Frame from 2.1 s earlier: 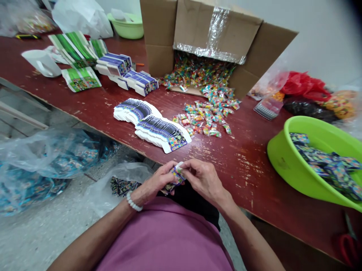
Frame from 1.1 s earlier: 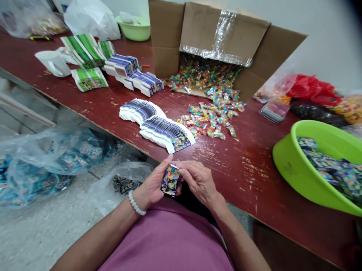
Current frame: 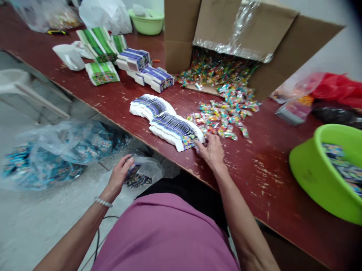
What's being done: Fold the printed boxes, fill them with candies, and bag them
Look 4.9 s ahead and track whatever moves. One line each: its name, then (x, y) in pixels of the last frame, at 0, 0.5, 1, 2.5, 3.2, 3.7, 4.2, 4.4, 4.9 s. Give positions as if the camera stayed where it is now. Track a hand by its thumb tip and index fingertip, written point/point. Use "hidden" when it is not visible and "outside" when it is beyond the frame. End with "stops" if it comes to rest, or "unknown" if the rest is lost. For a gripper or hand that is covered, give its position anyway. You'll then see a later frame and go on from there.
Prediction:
purple printed candy box: (190, 140) (199, 139) (187, 177) (187, 178) (184, 176) (180, 187) (183, 178) (184, 175) (184, 175)
green wrapped candy: hidden hidden hidden hidden hidden (233, 134) (215, 150) (201, 160) (193, 166)
left hand: (136, 157)/(136, 155) (146, 146)/(146, 139) (196, 183)/(201, 182) (191, 162)/(194, 165) (189, 156)/(197, 169) (185, 184)/(184, 177) unknown
right hand: (198, 140)/(206, 135) (210, 138)/(215, 138) (199, 157)/(196, 156) (198, 162)/(197, 163) (192, 166)/(189, 166) (232, 135)/(236, 133) (219, 151)/(220, 145) (204, 161)/(204, 153) (203, 162)/(200, 152)

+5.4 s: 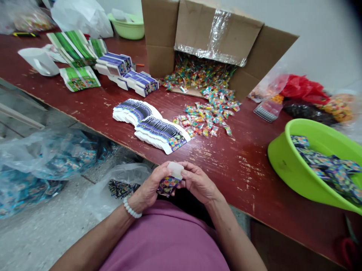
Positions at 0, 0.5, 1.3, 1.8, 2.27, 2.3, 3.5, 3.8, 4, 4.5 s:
purple printed candy box: (169, 183) (168, 184) (164, 184) (126, 184) hidden hidden hidden hidden hidden hidden
purple printed candy box: (177, 141) (177, 141) (177, 141) (177, 141) (175, 141) (175, 141) (171, 177) (176, 171) (177, 175) (171, 184)
left hand: (175, 169)/(182, 166) (171, 159)/(181, 168) (172, 164)/(177, 168) (127, 171)/(129, 170) (139, 164)/(140, 156) (141, 163)/(142, 156) (182, 175)/(181, 177) (177, 174)/(169, 154) (177, 176)/(175, 159) (175, 170)/(173, 159)
right hand: (181, 173)/(176, 168) (177, 172)/(175, 173) (168, 180)/(167, 174) (181, 142)/(188, 132) (178, 142)/(189, 136) (178, 142)/(189, 136) (177, 168)/(177, 159) (181, 162)/(188, 155) (182, 163)/(183, 161) (179, 169)/(178, 168)

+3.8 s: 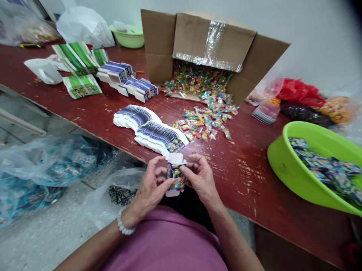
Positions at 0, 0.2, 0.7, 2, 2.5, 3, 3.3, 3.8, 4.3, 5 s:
purple printed candy box: (175, 176) (176, 180) (170, 189) (170, 179) (154, 203) (166, 184) (169, 187) (167, 187) (166, 187) (161, 187)
yellow and red wrapped candy: hidden hidden hidden hidden (211, 137) (194, 158) (184, 169) hidden hidden hidden
left hand: (176, 179)/(169, 159) (176, 181)/(174, 164) (174, 175)/(172, 164) (173, 166)/(178, 164) (155, 206)/(160, 194) (171, 184)/(171, 176) (175, 186)/(180, 176) (174, 167)/(181, 169) (168, 161)/(179, 167) (167, 169)/(174, 166)
right hand: (181, 167)/(187, 159) (181, 168)/(182, 166) (178, 173)/(178, 173) (184, 161)/(179, 160) (217, 136)/(215, 137) (201, 154)/(200, 154) (190, 164)/(189, 164) (180, 174)/(178, 163) (174, 177)/(171, 180) (169, 179)/(167, 174)

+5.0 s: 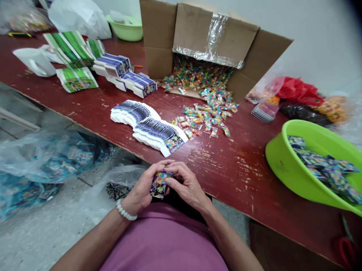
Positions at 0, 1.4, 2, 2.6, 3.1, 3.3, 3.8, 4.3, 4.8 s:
purple printed candy box: (174, 142) (166, 177) (164, 173) (167, 177) (165, 179) (165, 178) (166, 178) (164, 174) (165, 193)
left hand: (166, 166)/(173, 162) (170, 177)/(180, 175) (176, 173)/(175, 177) (169, 168)/(169, 162) (166, 160)/(175, 169) (165, 158)/(174, 175) (167, 157)/(176, 174) (165, 154)/(177, 165) (169, 193)/(171, 182)
right hand: (169, 176)/(167, 170) (180, 157)/(179, 160) (170, 165)/(171, 164) (174, 160)/(174, 162) (174, 165)/(172, 166) (172, 164)/(172, 165) (174, 165)/(172, 166) (172, 168)/(167, 166) (190, 133)/(185, 128)

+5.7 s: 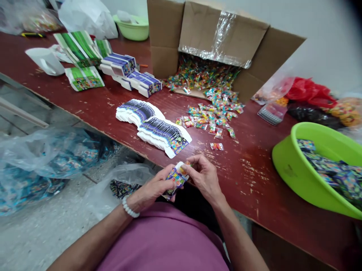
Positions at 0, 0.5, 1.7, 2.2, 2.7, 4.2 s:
purple printed candy box: (176, 181) (174, 181) (168, 184) (166, 186) (168, 185) hidden
purple printed candy box: (178, 144) (178, 144) (178, 144) (178, 144) (178, 144) (171, 165)
left hand: (179, 186)/(183, 177) (178, 172)/(184, 172) (171, 161)/(179, 170) (173, 162)/(178, 171) (171, 160)/(181, 173) (161, 162)/(168, 159)
right hand: (182, 166)/(186, 163) (189, 164)/(189, 159) (181, 172)/(177, 177) (178, 177)/(173, 177) (174, 170)/(172, 171) (184, 152)/(187, 149)

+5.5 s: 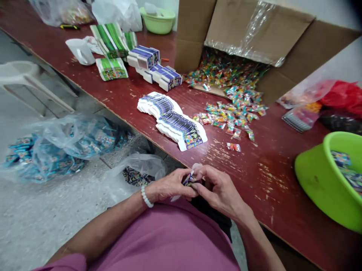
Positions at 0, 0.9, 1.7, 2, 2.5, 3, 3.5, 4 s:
purple printed candy box: (189, 181) (197, 169) (197, 179) (190, 181) (193, 179) (198, 176) (197, 176) (192, 177)
left hand: (197, 196)/(201, 186) (198, 169)/(191, 150) (200, 166)/(199, 166) (195, 157)/(197, 158) (199, 158)/(200, 159) (201, 163)/(206, 158) (199, 161)/(202, 157) (198, 173)/(195, 164)
right hand: (196, 183)/(197, 182) (205, 162)/(209, 152) (205, 166)/(203, 168) (198, 168)/(195, 172) (198, 167)/(196, 165) (207, 164)/(205, 168) (205, 168)/(198, 168) (234, 145)/(237, 142)

